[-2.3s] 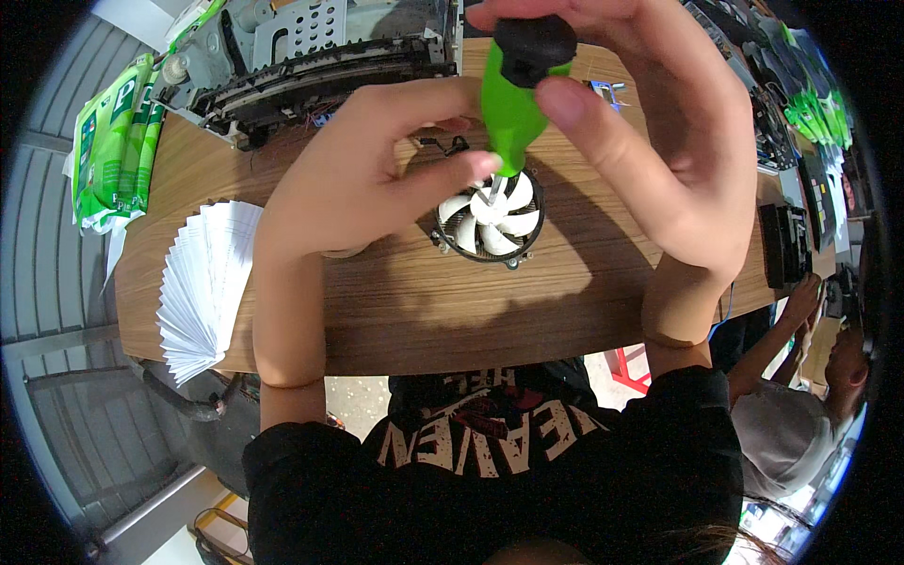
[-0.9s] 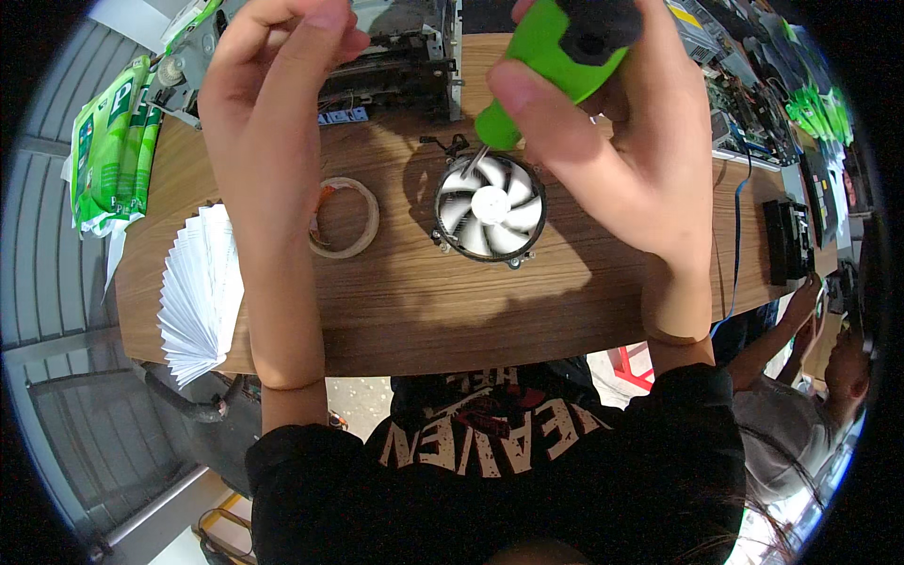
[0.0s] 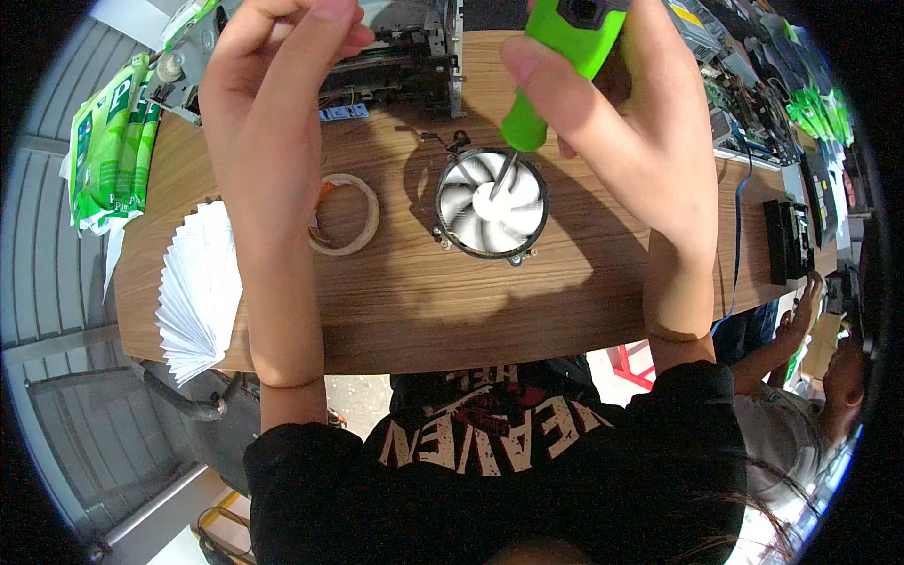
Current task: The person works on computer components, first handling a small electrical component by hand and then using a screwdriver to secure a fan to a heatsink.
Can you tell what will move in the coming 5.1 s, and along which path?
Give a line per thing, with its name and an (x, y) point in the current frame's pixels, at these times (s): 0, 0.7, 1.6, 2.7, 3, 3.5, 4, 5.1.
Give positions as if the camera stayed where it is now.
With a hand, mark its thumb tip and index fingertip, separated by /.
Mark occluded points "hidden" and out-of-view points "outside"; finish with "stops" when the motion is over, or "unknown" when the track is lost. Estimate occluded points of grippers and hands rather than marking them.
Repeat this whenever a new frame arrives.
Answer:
green and black screwdriver: (555, 68) (521, 63) (410, 57) (476, 117) (490, 123) (495, 137) (521, 114) (513, 99)
round heatsink with white fan: (490, 205) (490, 205) (490, 205) (490, 205) (514, 232) (506, 221) stops
left hand: (290, 21)/outside (287, 21)/outside (352, 50)/(368, 5) (395, 277)/(391, 204) (454, 288)/(456, 194) (443, 285)/(462, 176) (452, 290)/(472, 176) (445, 285)/(466, 188)
right hand: (497, 74)/(536, 2) (486, 65)/(515, 5) (415, 103)/(444, 43) (446, 168)/(458, 91) (470, 190)/(490, 100) (487, 156)/(502, 90) (501, 161)/(507, 80) (488, 139)/(523, 82)

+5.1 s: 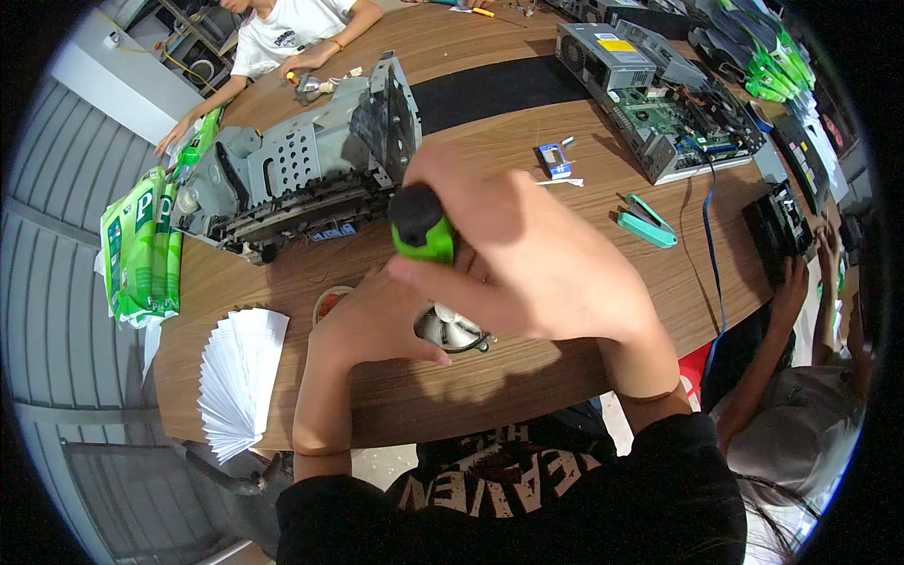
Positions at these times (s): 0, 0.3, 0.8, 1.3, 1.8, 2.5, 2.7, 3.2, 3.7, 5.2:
green and black screwdriver: (424, 233) (427, 228) (417, 251) hidden hidden hidden hidden hidden hidden hidden
left hand: (437, 368)/(445, 282) (444, 365)/(453, 283) (442, 370)/(445, 269) (444, 362)/(442, 276) (442, 362)/(446, 271) (441, 363)/(440, 276) (443, 365)/(440, 278) (441, 350)/(436, 255) (432, 367)/(438, 282) (440, 358)/(438, 278)
right hand: (413, 268)/(429, 217) (406, 280)/(428, 217) (414, 275)/(406, 226) unknown

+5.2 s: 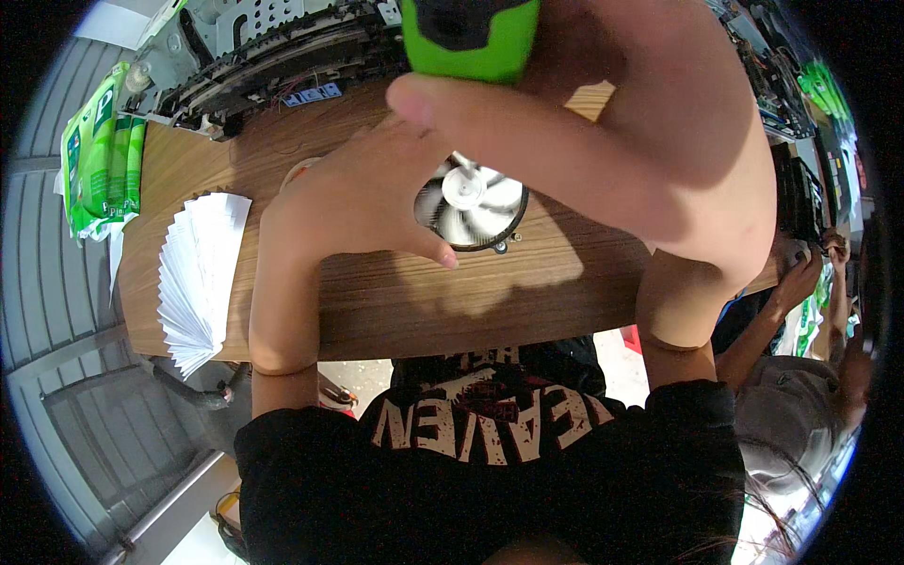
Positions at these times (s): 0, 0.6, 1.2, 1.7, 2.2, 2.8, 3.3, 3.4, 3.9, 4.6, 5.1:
round heatsink with white fan: (469, 198) (459, 204) hidden hidden (466, 201) (478, 191) (466, 193) (466, 193) (464, 193) (464, 197) (452, 213)
left hand: (435, 259)/(443, 154) (449, 255)/(455, 158) (439, 264)/(437, 188) (430, 242)/(426, 158) (437, 266)/(446, 161) (442, 260)/(458, 127) (433, 258)/(443, 127) (437, 262)/(445, 135) (439, 263)/(441, 140) (437, 271)/(433, 163) (435, 257)/(437, 157)

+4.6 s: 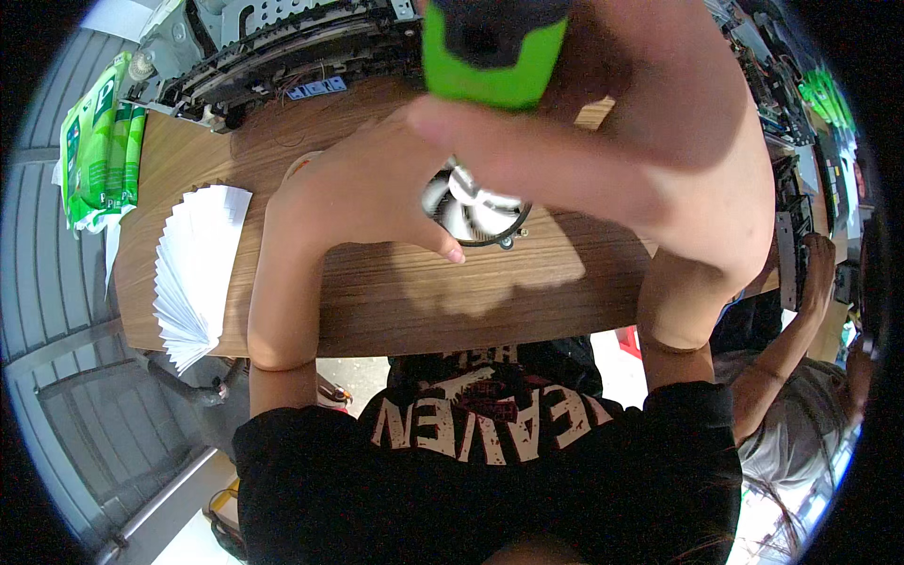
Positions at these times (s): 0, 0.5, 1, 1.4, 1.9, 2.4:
round heatsink with white fan: (475, 194) (462, 210) (461, 212) (460, 211) (471, 202) (473, 191)
left hand: (445, 269)/(443, 157) (444, 254)/(449, 151) (451, 262)/(461, 154) (448, 270)/(448, 162) (447, 259)/(463, 165) (438, 249)/(456, 140)

